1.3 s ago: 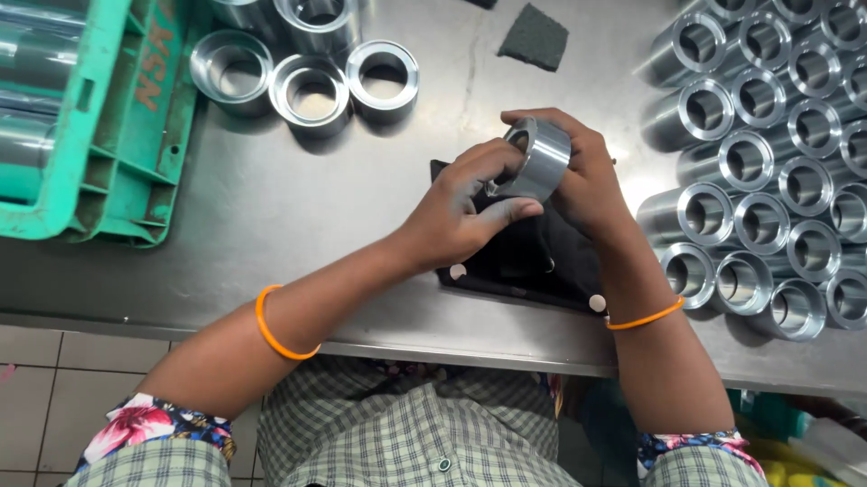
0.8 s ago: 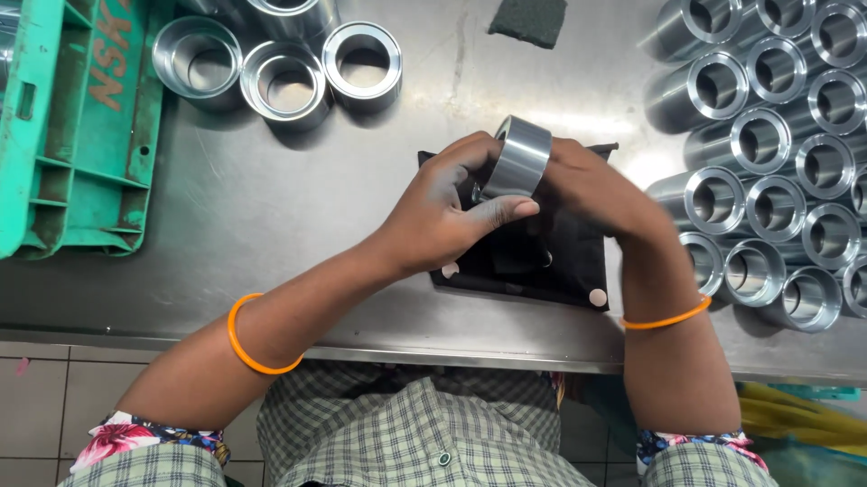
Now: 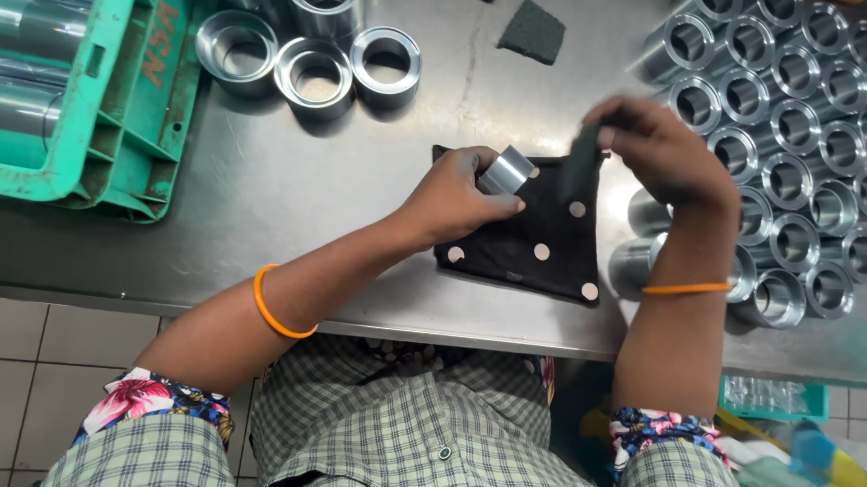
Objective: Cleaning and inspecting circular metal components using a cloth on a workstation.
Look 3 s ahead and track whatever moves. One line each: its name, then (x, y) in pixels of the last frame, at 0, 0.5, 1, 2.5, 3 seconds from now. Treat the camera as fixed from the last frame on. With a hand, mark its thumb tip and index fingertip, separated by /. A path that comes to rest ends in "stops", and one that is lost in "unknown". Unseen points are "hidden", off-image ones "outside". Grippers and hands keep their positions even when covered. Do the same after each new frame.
shiny steel ring: (505, 173) (517, 204) (517, 206) (525, 212) (532, 212)
dark green scouring pad: (580, 162) (515, 144) hidden (510, 184) hidden
left hand: (520, 205)/(511, 182) (527, 246)/(514, 208) (530, 235)/(525, 194) (510, 251)/(533, 204) (517, 249)/(531, 203)
right hand: (584, 158)/(571, 146) (519, 130)/(488, 130) (496, 114)/(467, 124) (494, 133)/(481, 132) (513, 139)/(487, 134)

